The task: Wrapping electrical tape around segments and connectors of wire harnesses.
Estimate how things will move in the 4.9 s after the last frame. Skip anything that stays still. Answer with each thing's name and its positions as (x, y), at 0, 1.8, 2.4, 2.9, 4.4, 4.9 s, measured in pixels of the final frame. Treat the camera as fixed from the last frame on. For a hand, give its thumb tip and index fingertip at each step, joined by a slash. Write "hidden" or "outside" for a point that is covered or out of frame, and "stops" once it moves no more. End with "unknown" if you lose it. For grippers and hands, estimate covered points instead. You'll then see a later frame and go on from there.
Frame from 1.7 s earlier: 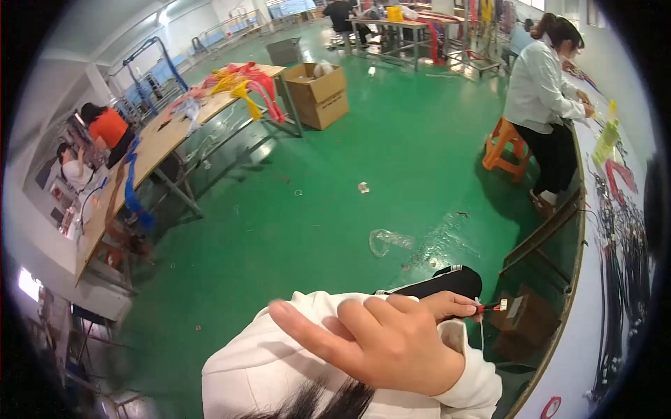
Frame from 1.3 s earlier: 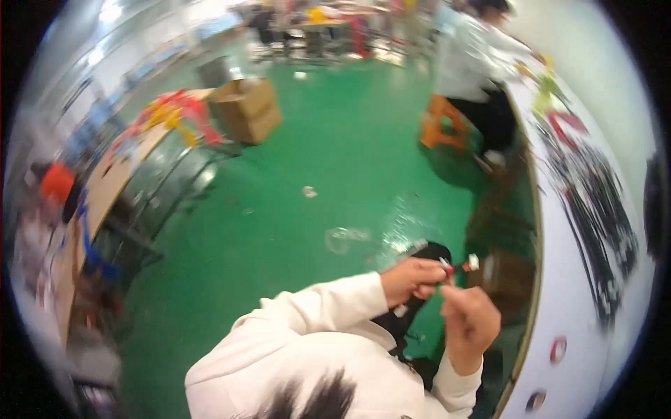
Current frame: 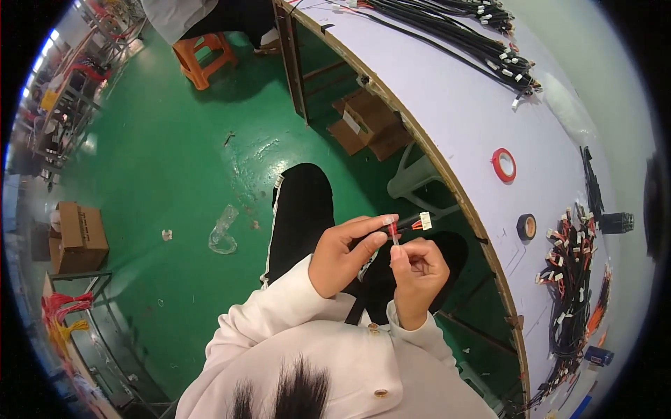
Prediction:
black wire harness with white connectors: (390, 228) (376, 231) (338, 219) (353, 224) (375, 277) (372, 283)
left hand: (383, 238)/(393, 218) (370, 238)/(381, 219) (335, 228)/(343, 209) (348, 232)/(358, 215) (375, 283)/(387, 275) (373, 286)/(380, 264)
right hand: (394, 250)/(400, 254) (385, 246)/(394, 255) (350, 237)/(359, 242) (362, 242)/(369, 246) (395, 256)/(386, 250) (395, 262)/(391, 262)

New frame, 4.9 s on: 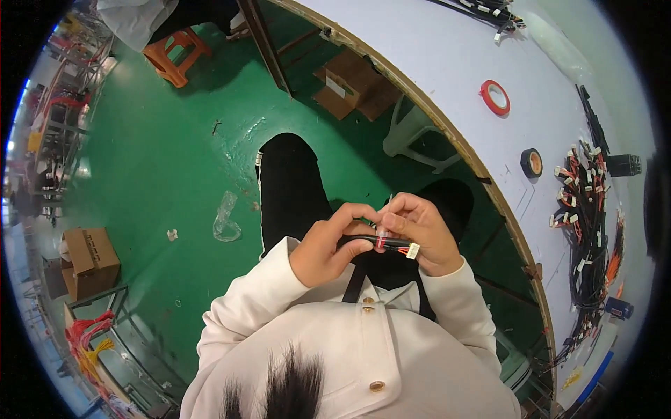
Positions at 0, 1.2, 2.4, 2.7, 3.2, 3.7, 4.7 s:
black wire harness with white connectors: (367, 241) (374, 235) (376, 255) (374, 260) (369, 274) (366, 274) (369, 269)
black electrical tape roll: (532, 162) (532, 162) (532, 156) (493, 211) (396, 237) stops
left hand: (368, 244)/(373, 219) (374, 239)/(380, 224) (381, 213)/(396, 211) (384, 213)/(394, 191) (391, 242)/(394, 201) (394, 249)/(398, 202) (375, 222)/(383, 217)
right hand: (388, 214)/(385, 216) (378, 204)/(377, 204) (529, 174)/(530, 142) (492, 215)/(485, 186) (397, 238)/(386, 225) (396, 258)/(387, 225) (391, 258)/(397, 214)

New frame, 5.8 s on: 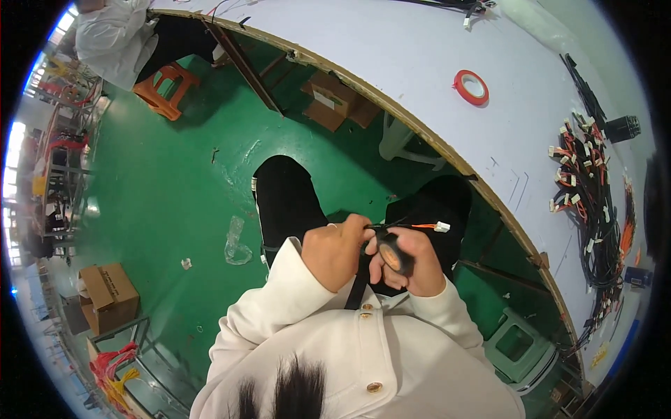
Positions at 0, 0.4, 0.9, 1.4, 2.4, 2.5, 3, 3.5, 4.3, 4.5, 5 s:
black wire harness with white connectors: (360, 283) (362, 282) (360, 280) (362, 279) (365, 236) (367, 237) (299, 199) (301, 192) (251, 222) (227, 209) outside
black electrical tape roll: (394, 255) (380, 213) (400, 241) (382, 205) (382, 229) (385, 230) (460, 183) (514, 144) (519, 148) stops
left hand: (362, 233)/(360, 230) (366, 234)/(365, 247) (360, 229)/(366, 218) (369, 236)/(372, 238) (365, 216)/(360, 214) (367, 217)/(361, 217) (332, 181)/(328, 179) (284, 191)/(303, 203) (63, 193)/(68, 198) (52, 188)/(58, 185) outside
right hand: (406, 235)/(370, 248) (384, 252)/(386, 231) (398, 243)/(379, 241) (385, 246)/(394, 202) (381, 225)/(376, 208) (384, 220)/(378, 209) (381, 287)/(380, 287) (512, 142)/(516, 142) (305, 282)/(293, 261) (407, 273)/(391, 249) outside

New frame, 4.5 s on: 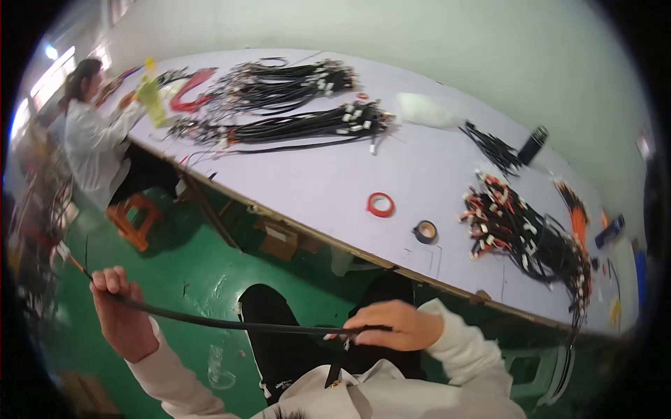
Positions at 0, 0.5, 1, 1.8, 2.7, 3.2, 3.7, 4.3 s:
black wire harness with white connectors: (225, 324) (295, 145) (293, 152) stops
black wire harness with white connectors: hidden hidden (551, 241) (610, 251) (545, 264) (314, 292) (294, 302) (325, 311)
left hand: (92, 283)/(100, 284) (193, 130)/(202, 125) (310, 239)/(315, 238) (348, 296)/(355, 294) (383, 282)/(398, 263) (315, 318)/(335, 309) (198, 289)/(190, 267) (325, 298)/(333, 288)
right hand: (360, 337)/(345, 326) (374, 99)/(368, 86) (530, 237)/(529, 230) (642, 259)/(642, 253) (487, 312)/(484, 292) (340, 359)/(352, 317) (331, 294)/(328, 285) (352, 289)/(347, 279)

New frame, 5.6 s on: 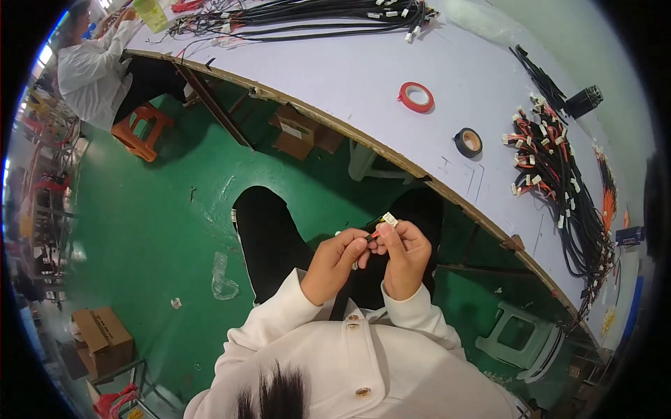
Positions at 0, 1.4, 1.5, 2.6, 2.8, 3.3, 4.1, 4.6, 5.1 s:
black electrical tape roll: (468, 142) (406, 251) (399, 254) (382, 258) (382, 259) (377, 259) (373, 243) (370, 259) (359, 237)
black wire harness with white connectors: (354, 251) (351, 247) (353, 248) (348, 280) (347, 281) (346, 285) stops
left hand: (363, 243)/(376, 241) (357, 240)/(366, 220) (358, 240)/(367, 220) (364, 256)/(364, 225) (363, 256)/(362, 235) (357, 252)/(366, 244) (360, 251)/(360, 266) (348, 248)/(350, 246) (352, 253)/(351, 269)
right hand: (385, 228)/(381, 235) (421, 252)/(394, 228) (410, 258)/(381, 241) (387, 269)/(370, 246) (388, 274)/(371, 247) (381, 273)/(371, 241) (370, 271)/(369, 224) (369, 268)/(361, 261) (358, 272)/(363, 231)

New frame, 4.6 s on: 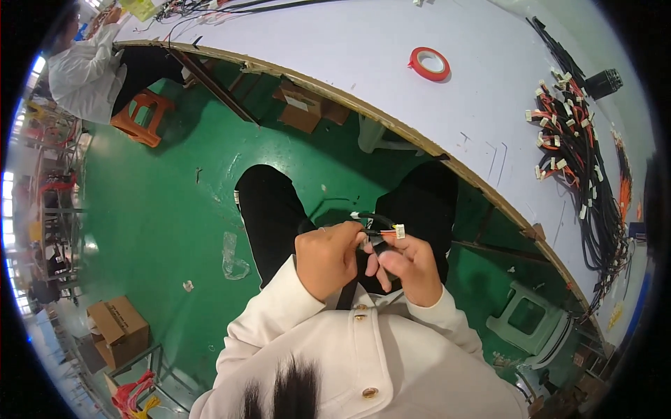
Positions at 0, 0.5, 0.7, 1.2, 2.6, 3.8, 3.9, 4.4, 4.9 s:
black electrical tape roll: (380, 247) (368, 220) (380, 236) hidden (495, 118) stops
black wire harness with white connectors: (350, 281) (351, 278) (352, 280) (353, 276) (377, 234) (360, 233) (372, 241) (370, 261) (370, 262)
left hand: (355, 235)/(358, 233) (359, 242)/(359, 258) (362, 246)/(364, 265) (352, 229)/(353, 230) (367, 221)/(379, 229) (349, 223)/(348, 200) (367, 241)/(372, 220) (378, 242)/(387, 228) (381, 243)/(391, 230)
right hand: (378, 258)/(370, 249) (367, 260)/(373, 212) (380, 261)/(368, 209) (372, 251)/(368, 245) (378, 233)/(378, 210) (395, 231)/(394, 223) (399, 225)/(393, 218) (417, 225)/(397, 214) (419, 224)/(401, 214)

